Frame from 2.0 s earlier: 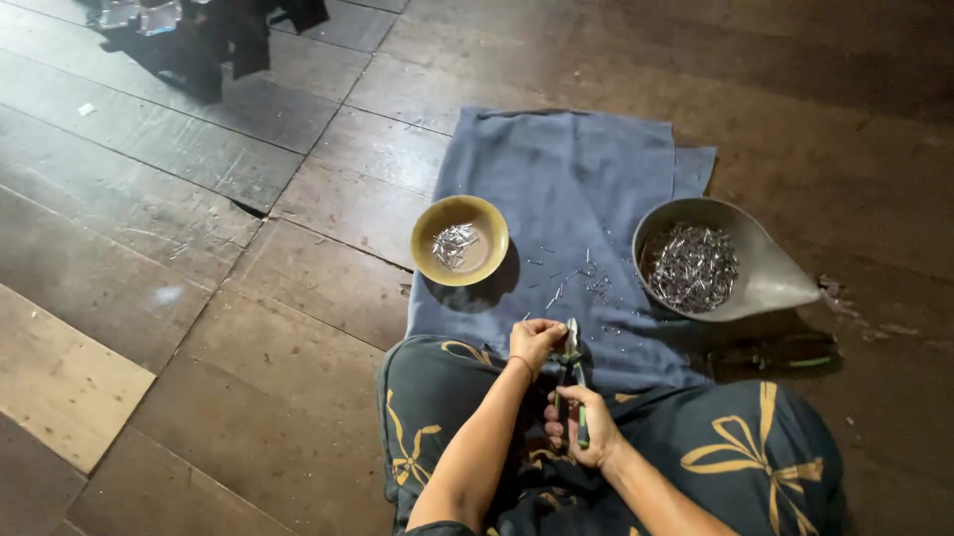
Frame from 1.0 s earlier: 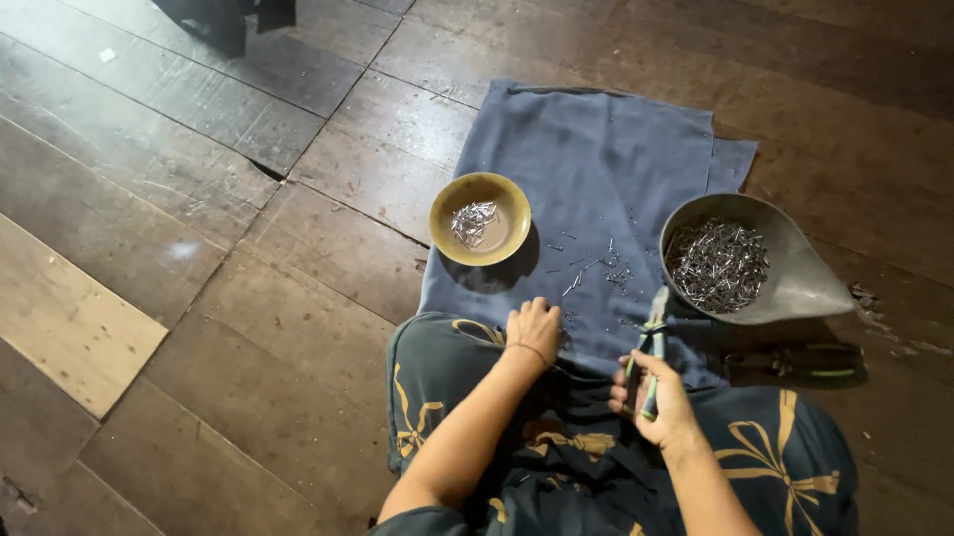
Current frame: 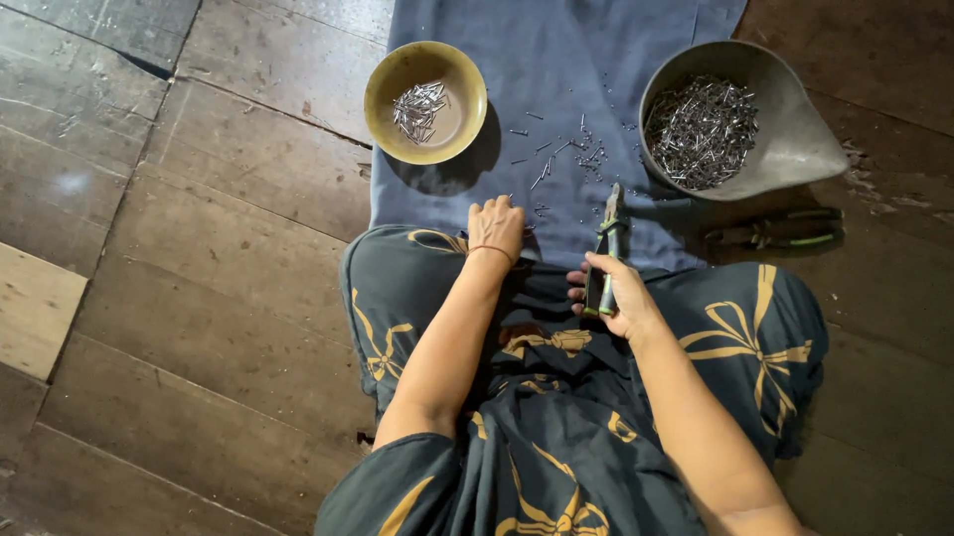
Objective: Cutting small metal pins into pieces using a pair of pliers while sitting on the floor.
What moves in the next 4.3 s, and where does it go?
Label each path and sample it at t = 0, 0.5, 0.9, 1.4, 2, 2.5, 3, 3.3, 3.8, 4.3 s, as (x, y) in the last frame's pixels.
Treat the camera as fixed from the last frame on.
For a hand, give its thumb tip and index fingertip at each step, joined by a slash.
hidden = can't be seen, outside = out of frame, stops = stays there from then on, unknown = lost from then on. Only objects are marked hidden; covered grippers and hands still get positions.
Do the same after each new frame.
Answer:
black and green cutting pliers: (607, 249) (605, 235) (567, 253) (562, 247) (562, 251) (561, 249) (560, 253) (559, 255) (560, 261) (585, 253)
small metal pin: hidden (527, 196) (523, 182) (538, 191) (542, 190) (546, 191) (551, 193) (551, 195) (556, 203) hidden
left hand: (510, 222)/(515, 223) (538, 202)/(539, 188) (523, 187)/(521, 181) (540, 196)/(538, 191) (547, 195)/(544, 189) (545, 195)/(543, 189) (551, 197)/(547, 195) (551, 195)/(546, 197) (554, 200)/(553, 205) (473, 144)/(457, 132)
right hand: (584, 255)/(583, 267) (607, 240)/(584, 248) (572, 260)/(568, 251) (568, 251)/(555, 253) (564, 257)/(540, 262) (575, 240)/(542, 269) (582, 240)/(528, 264) (552, 255)/(532, 277) (541, 266)/(529, 287) (568, 260)/(558, 271)

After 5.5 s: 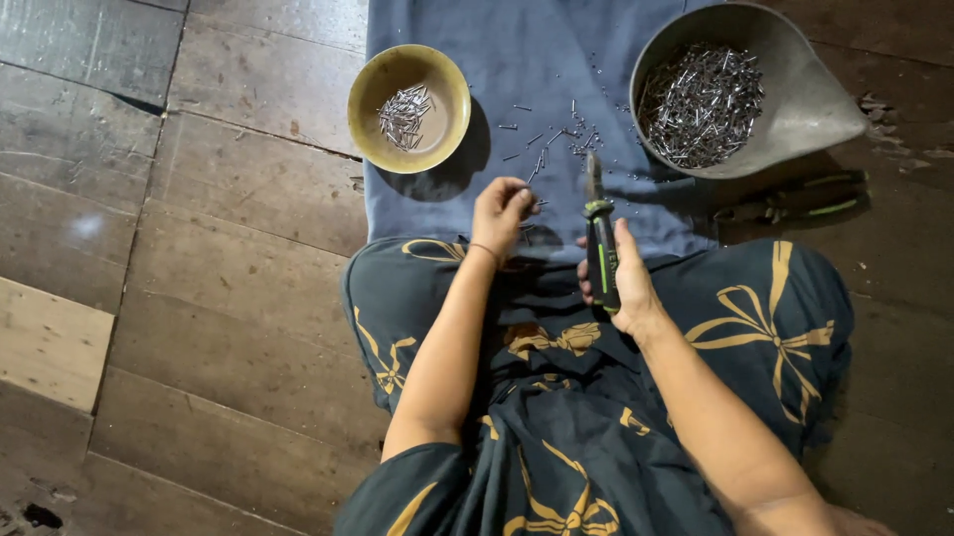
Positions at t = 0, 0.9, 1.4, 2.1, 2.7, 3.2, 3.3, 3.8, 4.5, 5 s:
black and green cutting pliers: (601, 232) (570, 246) (568, 244) (565, 252) (573, 332) (577, 307) (582, 281) (607, 240) (607, 237) (602, 234)
small metal pin: (528, 191) (518, 183) (537, 189) (554, 197) (563, 277) hidden hidden hidden hidden hidden
left hand: (526, 192)/(526, 186) (533, 198)/(522, 175) (544, 194)/(538, 181) (553, 197)/(548, 194) (564, 277)/(564, 280) (514, 221)/(521, 229) (476, 178)/(460, 181) (523, 206)/(526, 206) (523, 221)/(525, 225) (514, 189)/(516, 187)
right hand: (615, 221)/(579, 246) (583, 234)/(558, 252) (585, 236)/(545, 255) (584, 240)/(531, 264) (557, 334)/(551, 356) (563, 310)/(554, 322) (568, 283)/(559, 295) (589, 238)/(575, 253) (586, 239)/(575, 252) (581, 244)/(576, 253)

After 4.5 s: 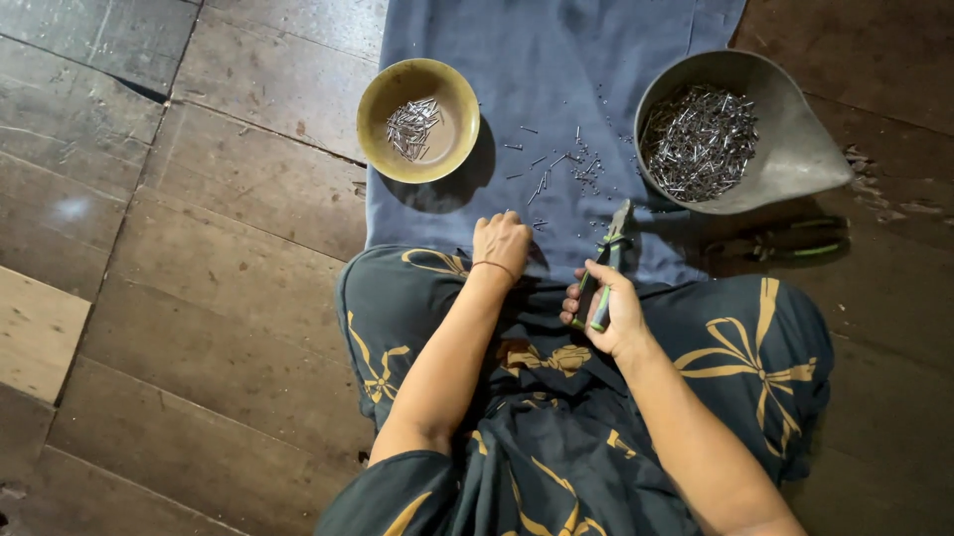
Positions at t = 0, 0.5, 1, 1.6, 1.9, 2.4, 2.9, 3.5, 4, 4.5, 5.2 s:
black and green cutting pliers: (607, 261) (602, 258) (589, 254) (568, 272) (569, 263) (566, 265) (563, 264) (562, 268) (554, 276) (556, 272) (584, 264)
small metal pin: hidden (525, 209) (522, 199) (525, 206) (530, 201) (541, 208) (542, 209) (554, 215) (548, 220) hidden hidden
left hand: (524, 239)/(524, 243) (520, 207)/(522, 206) (520, 204)/(516, 192) (535, 214)/(525, 189) (529, 207)/(525, 190) (544, 212)/(542, 205) (542, 212)/(540, 206) (552, 217)/(550, 213) (546, 217)/(546, 219) (512, 195)/(514, 197) (482, 230)/(486, 228)
right hand: (587, 262)/(575, 274) (581, 266)/(575, 275) (593, 267)/(585, 264) (571, 264)/(566, 262) (583, 254)/(548, 269) (571, 270)/(545, 272) (581, 254)/(544, 267) (565, 262)/(540, 276) (535, 284)/(526, 296) (536, 281)/(533, 291) (563, 273)/(558, 281)

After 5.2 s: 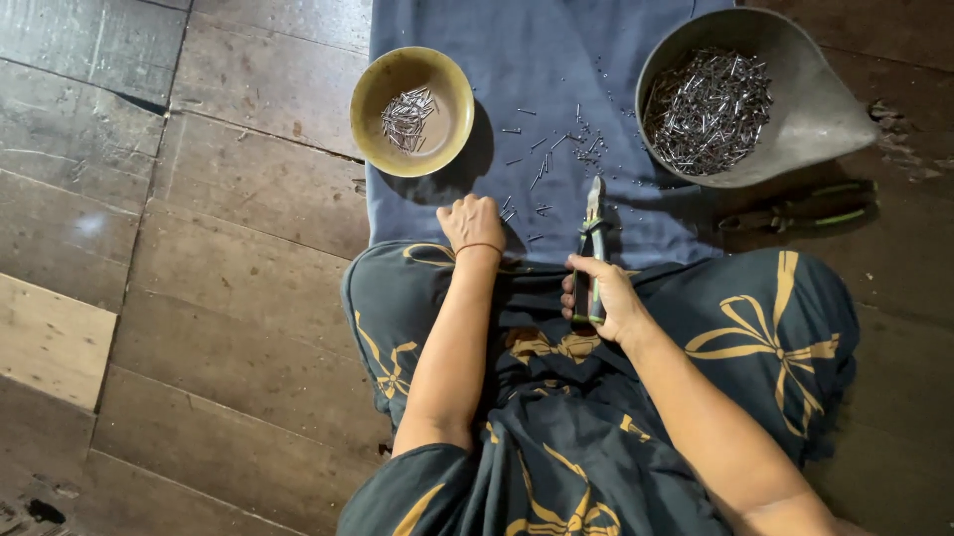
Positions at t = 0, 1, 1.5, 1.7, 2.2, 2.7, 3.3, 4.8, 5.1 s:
black and green cutting pliers: (590, 249) (589, 247) (591, 239) (572, 248) (557, 256) (557, 254) (568, 250) (558, 268) (563, 264)
small metal pin: hidden hidden (524, 196) (526, 193) (526, 197) (520, 190) (533, 197) (548, 208) hidden
left hand: (486, 218)/(490, 216) (495, 216)/(501, 209) (523, 200)/(524, 190) (525, 198)/(524, 190) (530, 200)/(527, 195) (520, 194)/(517, 187) (545, 206)/(532, 184) (544, 205)/(546, 206) (491, 166)/(496, 172)
right hand: (569, 259)/(565, 267) (565, 267)/(571, 273) (597, 250)/(576, 247) (583, 254)/(574, 244) (563, 265)/(560, 256) (567, 258)/(561, 251) (583, 240)/(544, 258) (543, 268)/(534, 291) (545, 270)/(539, 281)

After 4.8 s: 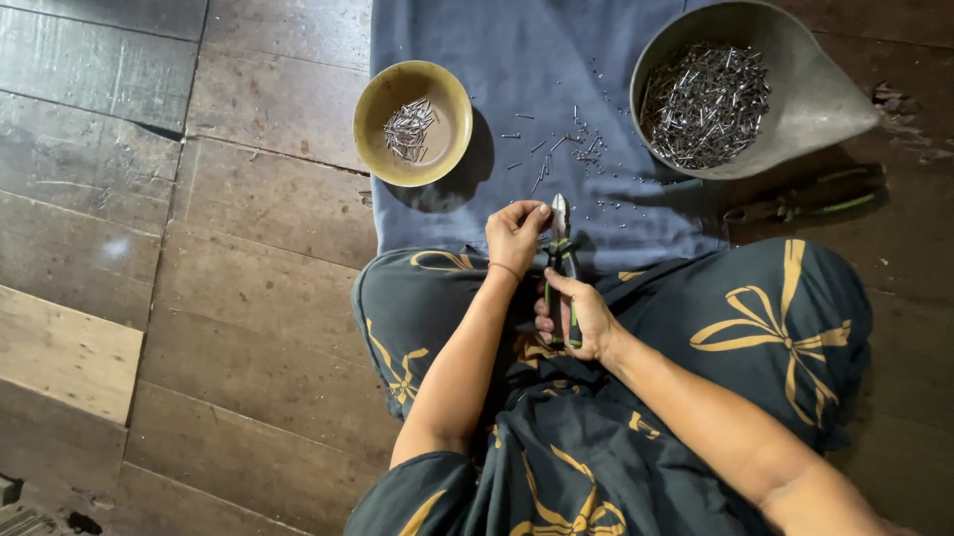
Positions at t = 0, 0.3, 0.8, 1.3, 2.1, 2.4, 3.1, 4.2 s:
black and green cutting pliers: (560, 268) (566, 263) (613, 244) (601, 245) (568, 257) stops
small metal pin: hidden hidden hidden hidden (525, 200) (532, 198) (543, 199) (547, 198)
left hand: (545, 206)/(547, 207) (489, 171)/(494, 176) (493, 226)/(498, 226) (504, 223)/(502, 215) (529, 204)/(530, 198) (529, 203)/(531, 198) (544, 202)/(541, 199) (546, 198)/(549, 198)
right hand: (546, 268)/(538, 291) (548, 270)/(543, 282) (591, 251)/(585, 260) (578, 257)/(578, 269) (569, 262)/(574, 249) (578, 242)/(562, 259) (596, 234)/(542, 262) (563, 250)/(555, 275)

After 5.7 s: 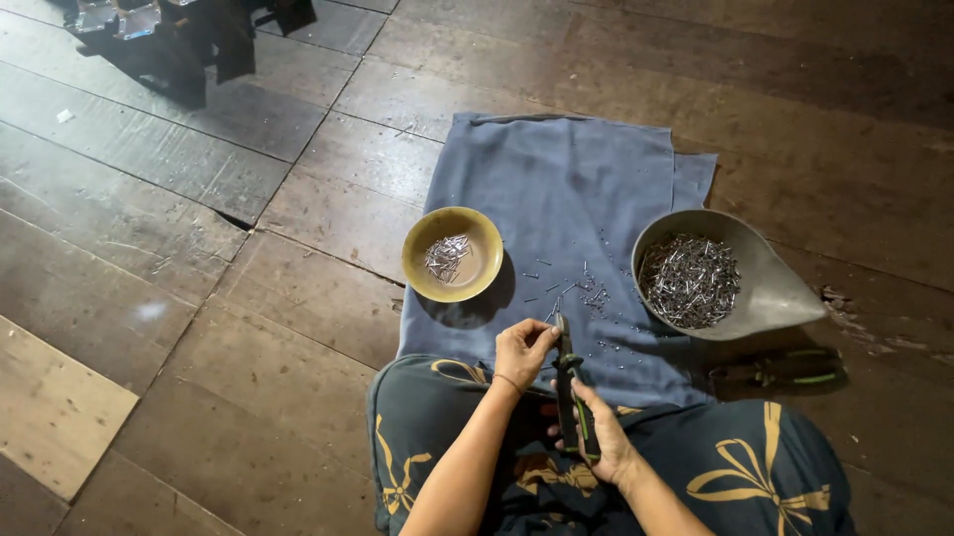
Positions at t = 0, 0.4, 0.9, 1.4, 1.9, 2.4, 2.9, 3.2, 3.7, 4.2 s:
right hand: (575, 382)/(549, 383) (574, 381)/(546, 391) (552, 403)/(547, 413) (553, 417)/(551, 415) (587, 377)/(563, 416) (584, 389)/(559, 392) (591, 371)/(549, 387) (569, 377)/(546, 404) (552, 404)/(547, 416) (548, 397)/(543, 412)

